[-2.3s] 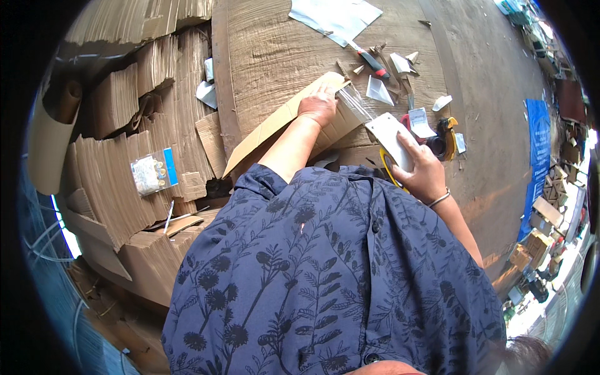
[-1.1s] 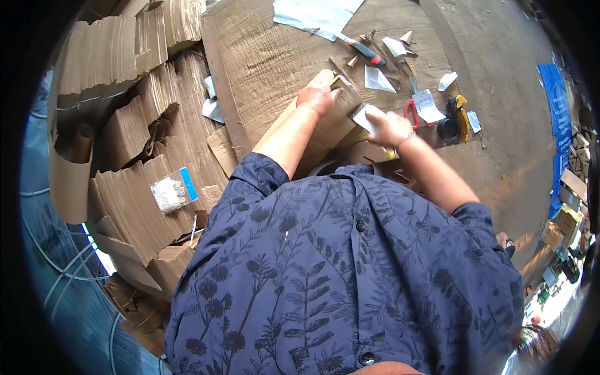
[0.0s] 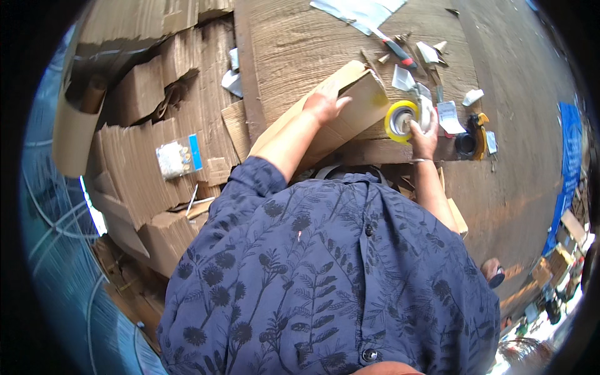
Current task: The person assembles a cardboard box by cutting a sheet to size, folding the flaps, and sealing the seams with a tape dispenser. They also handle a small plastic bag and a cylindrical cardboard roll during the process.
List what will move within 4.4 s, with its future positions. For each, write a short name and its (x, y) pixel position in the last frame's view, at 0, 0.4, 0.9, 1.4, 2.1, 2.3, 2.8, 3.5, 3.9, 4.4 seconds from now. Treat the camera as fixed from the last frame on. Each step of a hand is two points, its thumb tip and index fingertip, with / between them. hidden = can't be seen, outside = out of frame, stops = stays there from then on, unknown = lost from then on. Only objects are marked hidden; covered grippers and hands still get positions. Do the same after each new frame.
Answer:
long brown cardboard box: (328, 122) (329, 125) (306, 122) (306, 122) (329, 120) (318, 119) (308, 122) (321, 137) (324, 135) (325, 130)
metal tape dispenser with yellow-core roll: (411, 118) (406, 119) (368, 141) (369, 151) (362, 139) (363, 136) (363, 134) (385, 161) (368, 141) (368, 144)
left hand: (348, 99)/(340, 76) (324, 118)/(314, 107) (339, 116)/(350, 118) (299, 78)/(302, 80) (319, 99)/(315, 94) (326, 107)/(330, 98) (337, 125)/(333, 103) (331, 118)/(328, 100) (339, 114)/(332, 95) (342, 111)/(328, 101)
right hand: (408, 121)/(429, 109) (406, 136)/(425, 107) (381, 161)/(378, 130) (379, 180)/(378, 137) (369, 164)/(370, 128) (369, 163)/(371, 127) (371, 158)/(370, 124) (386, 185)/(386, 154) (371, 162)/(369, 136) (370, 163)/(369, 138)

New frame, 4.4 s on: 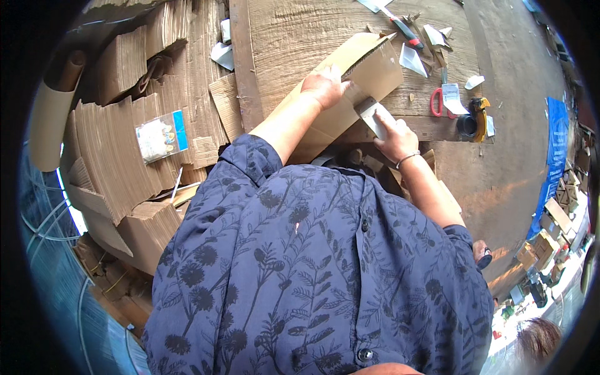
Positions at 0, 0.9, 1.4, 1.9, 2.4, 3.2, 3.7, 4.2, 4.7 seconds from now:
metal tape dispenser with yellow-core roll: (375, 119) (406, 119) (383, 111) (406, 125) (364, 162) (345, 138) (356, 143) (371, 155) (350, 136)
left hand: (350, 83)/(334, 73) (354, 81)/(336, 68) (337, 64)/(338, 68) (327, 79)/(330, 77) (334, 132)/(338, 132) (279, 57)/(278, 58) (308, 79)/(307, 79) (309, 82)/(314, 82) (319, 114)/(319, 96)
right hand: (377, 139)/(376, 113) (400, 119)/(409, 102) (384, 115)/(407, 105) (398, 140)/(424, 119) (376, 181)/(377, 154) (357, 169)/(355, 124) (365, 171)/(364, 132) (378, 177)/(378, 147) (359, 161)/(359, 129)

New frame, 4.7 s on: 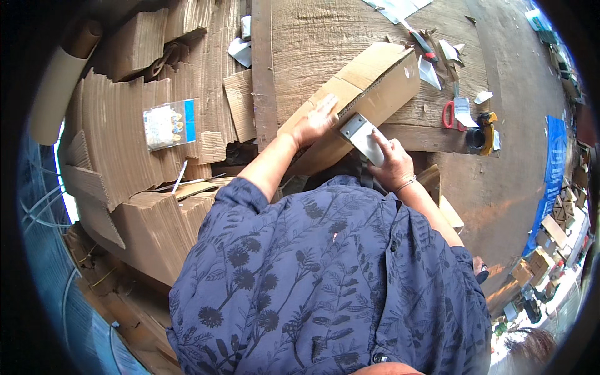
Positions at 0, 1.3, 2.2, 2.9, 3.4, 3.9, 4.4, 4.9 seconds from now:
long brown cardboard box: (352, 101) (342, 89) (311, 49) (260, 58) (274, 56) (302, 63) (357, 102) (363, 104)
metal tape dispenser with yellow-core roll: (366, 141) (364, 145) (309, 88) (335, 104) (323, 85) (407, 155) (424, 170) (416, 174)
left hand: (335, 117)/(335, 100) (308, 52)/(295, 59) (295, 46)/(280, 61) (237, 20)/(229, 34) (251, 25)/(241, 31) (337, 81)/(332, 50) (326, 121)/(313, 92) (317, 130)/(308, 115)
right hand: (372, 166)/(375, 133) (369, 171)/(369, 143) (320, 112)/(310, 85) (345, 127)/(337, 100) (329, 96)/(327, 83) (406, 165)/(413, 143) (420, 182)/(431, 160) (414, 196)/(428, 174)

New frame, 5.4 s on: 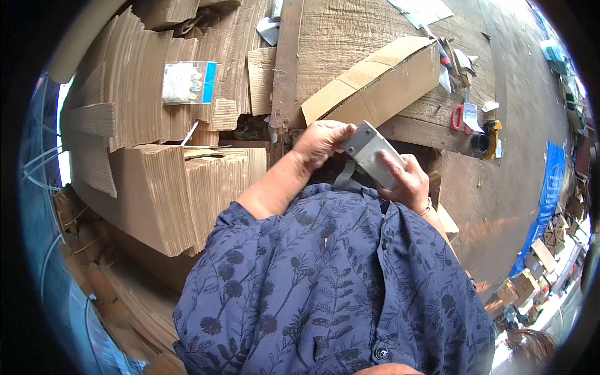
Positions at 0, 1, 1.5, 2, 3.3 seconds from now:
metal tape dispenser with yellow-core roll: (375, 155) (367, 134) (365, 134) (371, 140) (405, 181)
left hand: (349, 122)/(356, 130) (331, 93)/(326, 89) (337, 98)/(336, 90) (337, 122)/(337, 99) (370, 140)/(372, 129)
right hand: (384, 184)/(383, 153) (369, 160)/(370, 130) (368, 159)/(370, 130) (375, 166)/(375, 136) (399, 190)/(409, 174)

